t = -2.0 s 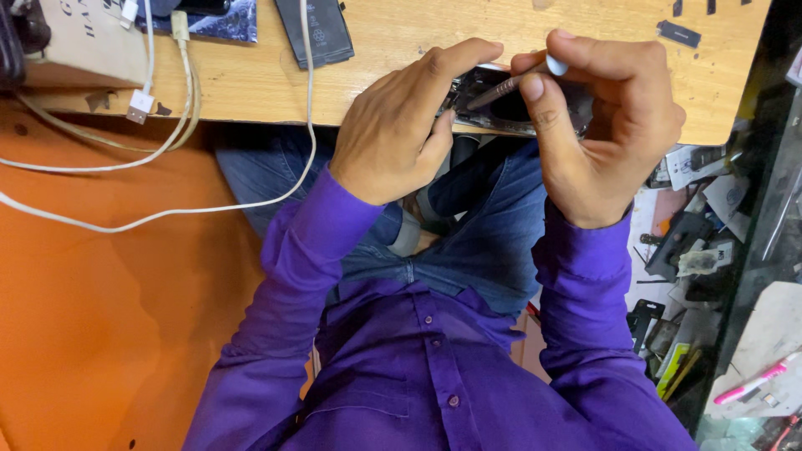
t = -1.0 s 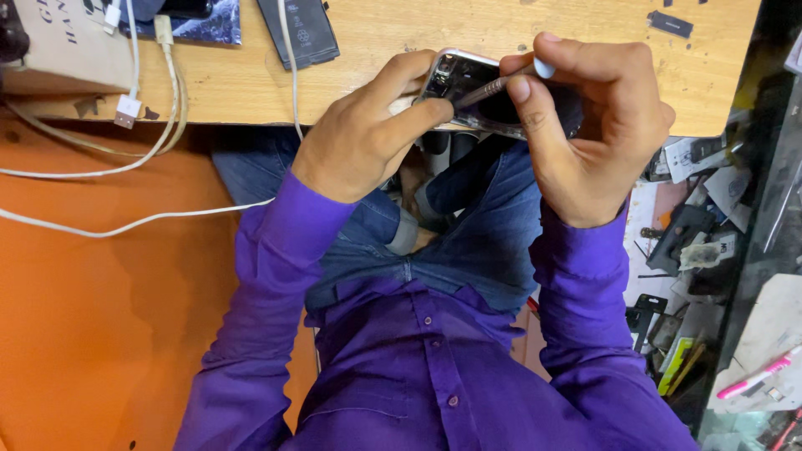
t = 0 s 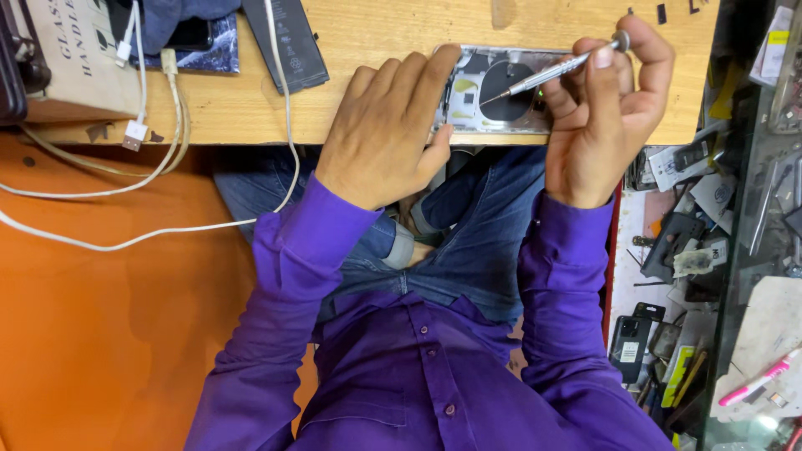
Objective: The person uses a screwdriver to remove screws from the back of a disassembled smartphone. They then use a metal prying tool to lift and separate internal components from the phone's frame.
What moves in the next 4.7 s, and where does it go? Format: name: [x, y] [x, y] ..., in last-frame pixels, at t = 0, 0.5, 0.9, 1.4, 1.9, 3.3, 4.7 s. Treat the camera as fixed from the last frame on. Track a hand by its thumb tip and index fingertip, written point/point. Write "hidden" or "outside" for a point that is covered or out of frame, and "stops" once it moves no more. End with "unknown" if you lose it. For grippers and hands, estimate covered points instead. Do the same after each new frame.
silver precision screwdriver: [556, 71] [564, 72] [542, 76] [578, 95] [574, 102] [528, 80] [520, 77]
opened white smartphone frame: [504, 91] [507, 95] [507, 95] [507, 95] [507, 95] [522, 89] [520, 87]
left hand: [445, 130]/[449, 42] [476, 132]/[463, 92] [475, 118]/[463, 108] [480, 127]/[466, 118] [480, 127]/[466, 115] [446, 125]/[450, 40] [446, 124]/[442, 47]
right hand: [608, 48]/[631, 28] [606, 60]/[647, 32] [516, 104]/[642, 42] [528, 109]/[686, 83] [524, 119]/[662, 104] [489, 106]/[592, 50] [487, 105]/[586, 46]

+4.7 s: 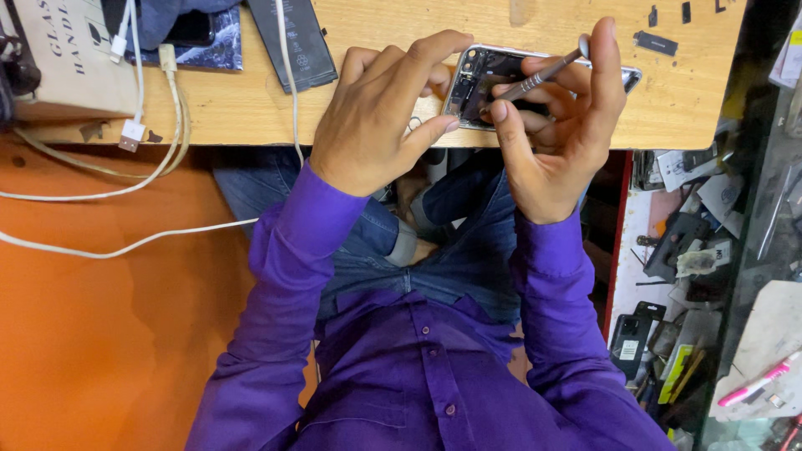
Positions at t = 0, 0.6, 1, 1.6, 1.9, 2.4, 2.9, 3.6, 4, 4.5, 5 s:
silver precision screwdriver: [536, 79] [522, 81] [519, 75] [524, 71] [519, 71] [505, 63] [509, 60] [514, 62] stops
right hand: [499, 106]/[610, 48] [507, 96]/[574, 40] [539, 55]/[566, 26] [548, 49]/[577, 17] [539, 46]/[565, 15] [530, 37]/[541, 18] [539, 29]/[549, 11] [541, 37]/[563, 19] [542, 46]/[566, 34] [542, 46]/[567, 30] [541, 48]/[563, 42]

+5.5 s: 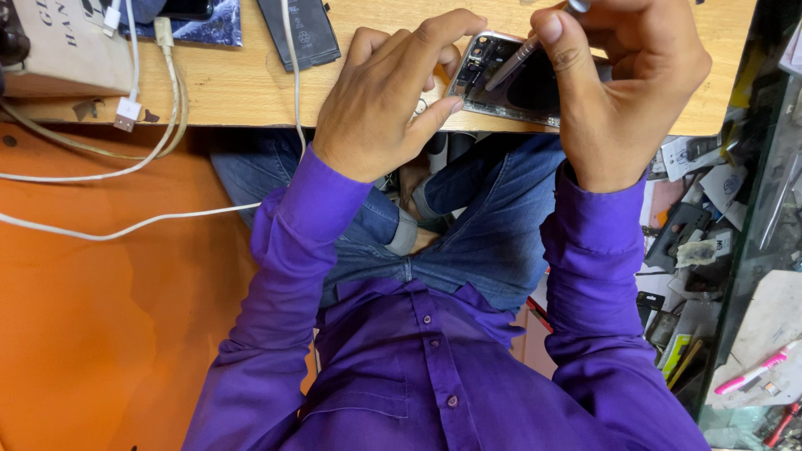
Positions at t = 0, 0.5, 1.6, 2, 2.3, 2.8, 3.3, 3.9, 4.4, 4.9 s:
silver precision screwdriver: [528, 48] [523, 50] [516, 51] [512, 51] [518, 56] [510, 57] [649, 119] [536, 161] [524, 161] [611, 196]
opened white smartphone frame: [534, 81] [533, 83] [531, 82] [545, 85] [555, 84] [554, 87] [534, 116] [543, 72] [544, 67] [546, 66]
left hand: [456, 109]/[468, 28] [453, 110]/[467, 30] [454, 110]/[467, 32] [458, 102]/[474, 23] [465, 103]/[483, 16] [460, 108]/[478, 27] [441, 96]/[486, 70] [468, 94]/[471, 51] [465, 93]/[468, 44] [466, 106]/outside
right hand: [554, 29]/[577, 18] [542, 30]/[571, 20] [527, 22]/outside [513, 31]/outside [511, 35]/outside [506, 31]/[547, 12] [623, 122]/[620, 114] [526, 130]/[520, 112] [512, 134]/[503, 98] [602, 190]/[614, 162]

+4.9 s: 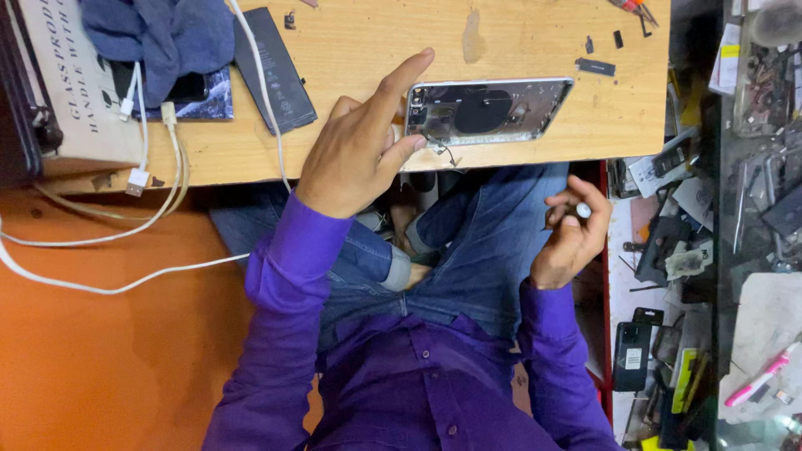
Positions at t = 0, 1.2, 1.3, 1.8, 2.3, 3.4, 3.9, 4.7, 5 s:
silver precision screwdriver: [575, 212] outside outside outside [487, 47] [516, 73] [470, 112] [459, 115] [442, 116]
opened white smartphone frame: [484, 110] [465, 114] [464, 114] [461, 115] [452, 123] [458, 117] [475, 122] stops
left hand: [424, 148]/[422, 58] [415, 120]/[409, 60] [417, 117]/[410, 65] [416, 102]/[405, 71] [417, 106]/[398, 88] [414, 162]/[415, 63] [413, 158]/[422, 81] [410, 161]/[418, 82] [414, 163]/[414, 81]
right hand: [566, 207]/[573, 181] outside outside outside [449, 61]/outside [472, 89]/[604, 49] [438, 132]/[522, 88] [429, 133]/[504, 92] [435, 119]/[465, 84]

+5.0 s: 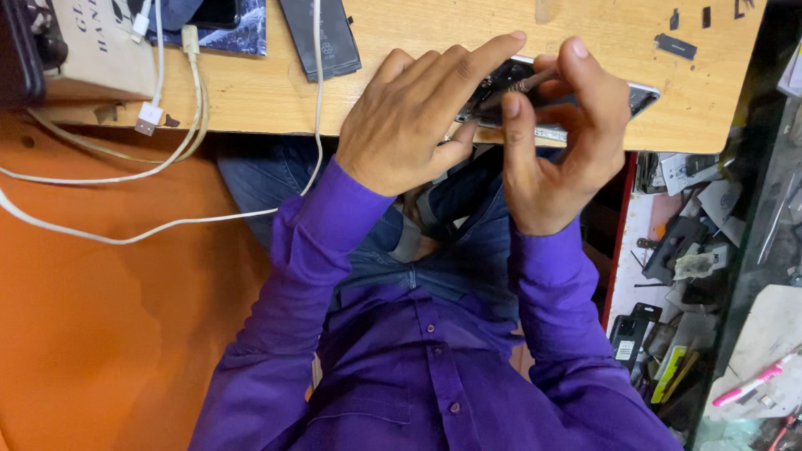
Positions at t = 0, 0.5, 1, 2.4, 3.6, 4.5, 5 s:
silver precision screwdriver: [526, 84] [515, 57] [510, 53] [495, 52] [495, 54] [485, 49] outside
opened white smartphone frame: [554, 98] [541, 97] stops
left hand: [469, 135]/[508, 36] [467, 127]/[484, 10] [464, 128]/outside [468, 129]/outside [463, 126]/[453, 1] [457, 129]/outside [460, 127]/outside
right hand: [510, 87]/[573, 48] [513, 28]/[555, 12] [508, 39]/[551, 14] [494, 21]/outside [497, 35]/[527, 4] [508, 28]/outside unknown

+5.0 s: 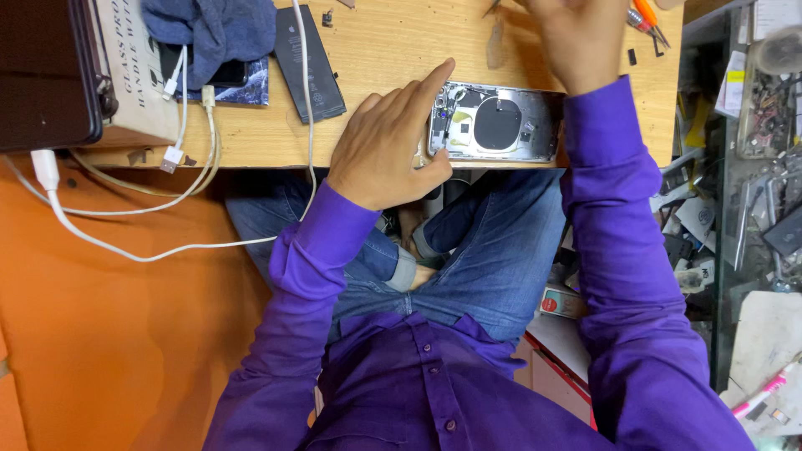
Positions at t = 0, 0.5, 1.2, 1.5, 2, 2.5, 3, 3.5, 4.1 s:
silver precision screwdriver: [474, 50] [499, 6] [527, 71] [525, 72] [525, 73] [524, 72] [559, 101] [529, 124] [524, 123]
left hand: [438, 157]/[442, 59] [458, 112]/[450, 63] [463, 113]/[453, 101] [462, 116]/[454, 103] [462, 114]/[451, 105] [463, 119]/[450, 99] [457, 158]/[456, 71] [456, 153]/[459, 85] [456, 153]/[458, 85]

